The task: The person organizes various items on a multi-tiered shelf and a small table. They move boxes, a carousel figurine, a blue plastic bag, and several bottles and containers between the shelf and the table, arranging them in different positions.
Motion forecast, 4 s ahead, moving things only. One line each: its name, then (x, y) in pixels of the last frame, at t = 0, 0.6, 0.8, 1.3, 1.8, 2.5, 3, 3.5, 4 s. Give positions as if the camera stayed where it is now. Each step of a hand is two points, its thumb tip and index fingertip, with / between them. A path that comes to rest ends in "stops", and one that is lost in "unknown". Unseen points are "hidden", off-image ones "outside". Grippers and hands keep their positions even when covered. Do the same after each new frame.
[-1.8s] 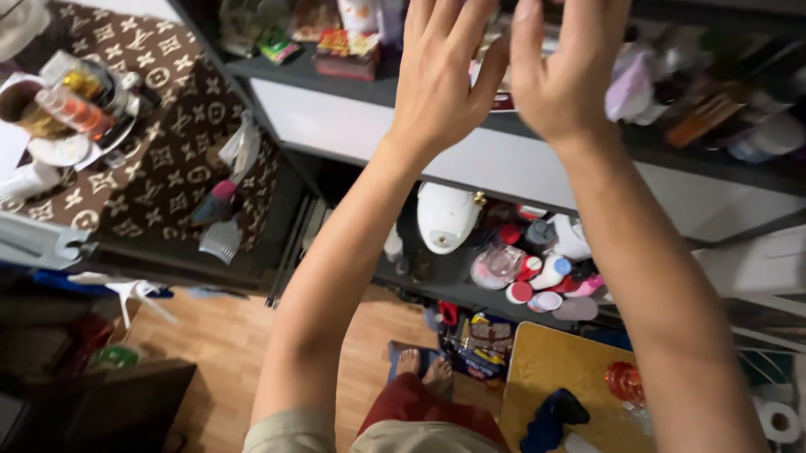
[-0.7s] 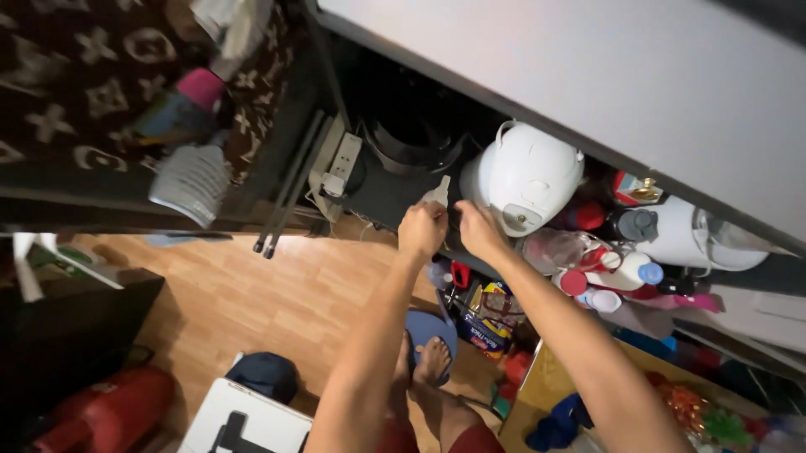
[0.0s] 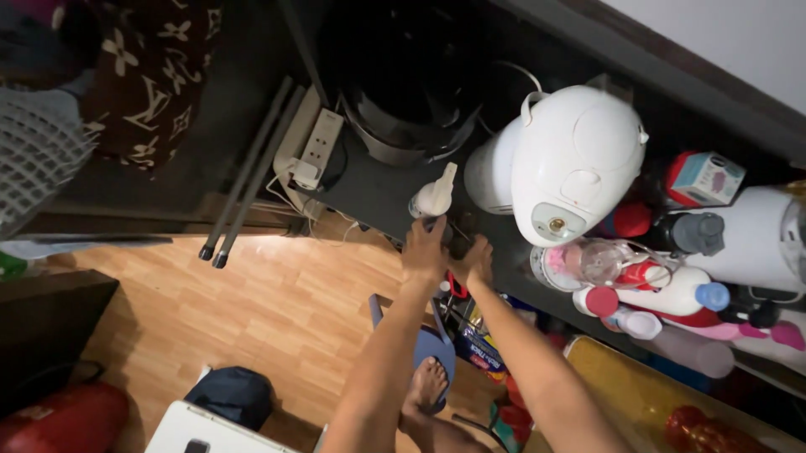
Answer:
purple bottle with silver cap: (429, 226) (432, 253) (425, 252) (507, 278) hidden hidden hidden hidden hidden
small dark pot with yellow ribbon: (461, 248) (468, 263) (478, 268) (522, 300) hidden hidden hidden hidden hidden
left hand: (445, 250)/(443, 215) (439, 266)/(429, 233) (437, 269)/(417, 224) (575, 195)/(518, 158) unknown
right hand: (440, 252)/(478, 234) (449, 265)/(483, 250) (461, 270)/(495, 256) (492, 309)/(544, 266) unknown

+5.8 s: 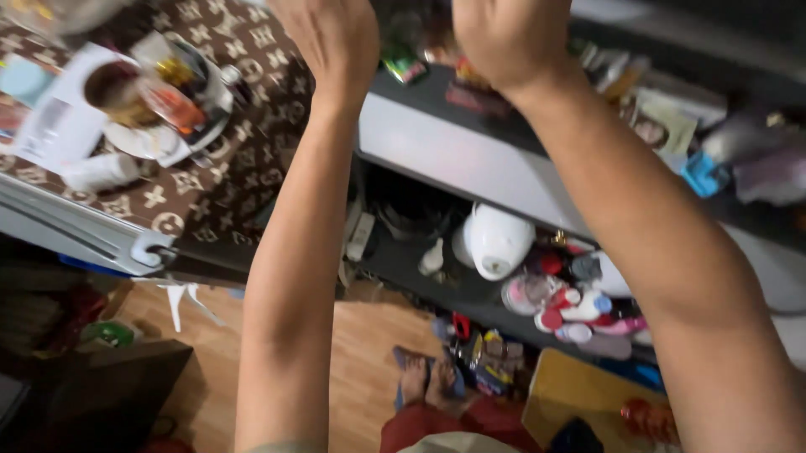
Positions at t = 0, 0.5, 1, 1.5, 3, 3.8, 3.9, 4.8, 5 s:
small dark pot with yellow ribbon and stick: hidden (490, 314) hidden hidden (468, 307) (465, 329) (468, 336) (416, 147) (409, 26)
small photo card: hidden hidden hidden hidden (483, 296) (489, 266) (491, 255) (421, 1) outside

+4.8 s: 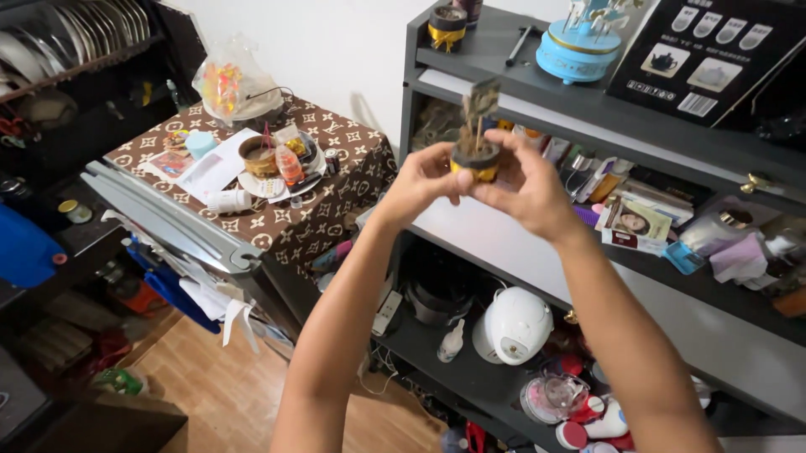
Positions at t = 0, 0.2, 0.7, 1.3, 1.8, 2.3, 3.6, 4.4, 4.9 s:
small dark pot with yellow ribbon and stick: (476, 159) (481, 102) (481, 31) (481, 33) (480, 30) (498, 42) (498, 42) hidden hidden
small photo card: (482, 97) (505, 32) outside outside hidden hidden hidden hidden hidden
left hand: (467, 177)/(475, 154) (469, 111)/(475, 97) (426, 80)/(430, 41) (435, 86)/(437, 42) (434, 86)/(434, 45) (452, 133)/(443, 106) (474, 78)/(451, 45) (516, 188)/(500, 165) (541, 279)/(551, 254)
right hand: (478, 193)/(485, 136) (472, 130)/(492, 86) (467, 49)/(503, 15) (468, 55)/(499, 21) (468, 53)/(500, 19) (521, 139)/(518, 132) (485, 76)/(492, 50) unknown

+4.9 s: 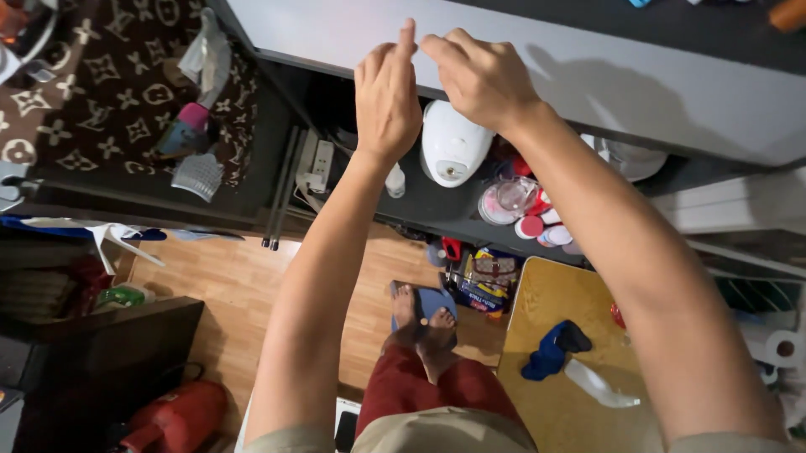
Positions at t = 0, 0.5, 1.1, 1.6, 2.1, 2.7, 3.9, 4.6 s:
white spray bottle with label: (395, 180) (395, 180) (395, 180) (387, 175) (495, 268) (583, 423) hidden hidden
white flip-up cabinet door: (554, 69) (554, 69) hidden hidden hidden hidden hidden (429, 102)
left hand: (409, 68)/(406, 22) (456, 122)/(464, 106) (423, 194)/(420, 174) (389, 199)/(392, 188) (487, 304)/(497, 289) (547, 387)/(574, 373) (484, 287)/(495, 269) (397, 175)/(403, 159)
right hand: (443, 56)/(427, 40) (490, 103)/(483, 95) (476, 189)/(475, 181) (439, 240)/(441, 233) (466, 296)/(498, 288) (573, 421)/(590, 439) (515, 278)/(528, 268) (487, 143)/(491, 139)

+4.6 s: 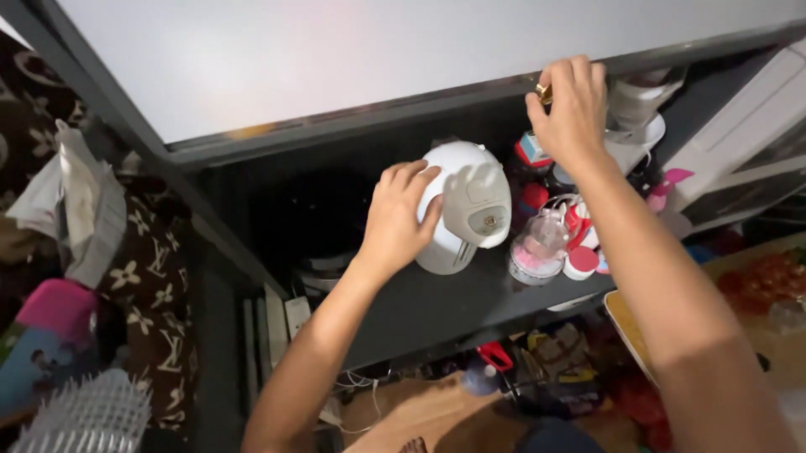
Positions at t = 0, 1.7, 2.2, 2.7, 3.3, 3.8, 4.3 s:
white flip-up cabinet door: (441, 57) outside outside outside stops
left hand: (437, 198)/(437, 165) outside (575, 41)/outside (628, 82)/(637, 20) (699, 66)/(695, 9) (730, 41)/outside (686, 59)/(647, 26)

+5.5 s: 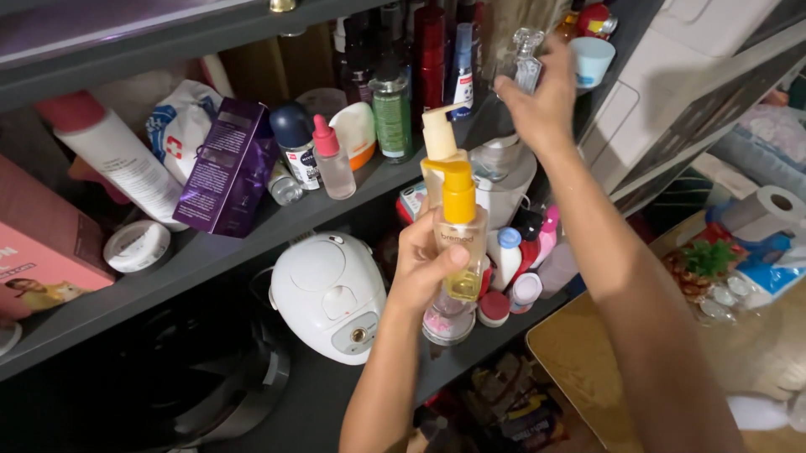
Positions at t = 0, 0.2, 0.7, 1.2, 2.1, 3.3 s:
clear bottle with yellow pump: (460, 233) (442, 240) (594, 341) outside outside outside
cream pump bottle: (441, 157) (426, 163) (602, 267) outside outside outside
clear glass perfume bottle: (525, 63) (521, 67) (635, 261) outside outside outside
left hand: (462, 253)/(471, 214) (455, 259)/(465, 223) (562, 351)/(575, 313) outside outside outside
right hand: (509, 76)/(553, 37) (507, 83)/(528, 63) (598, 266)/(609, 252) outside outside outside

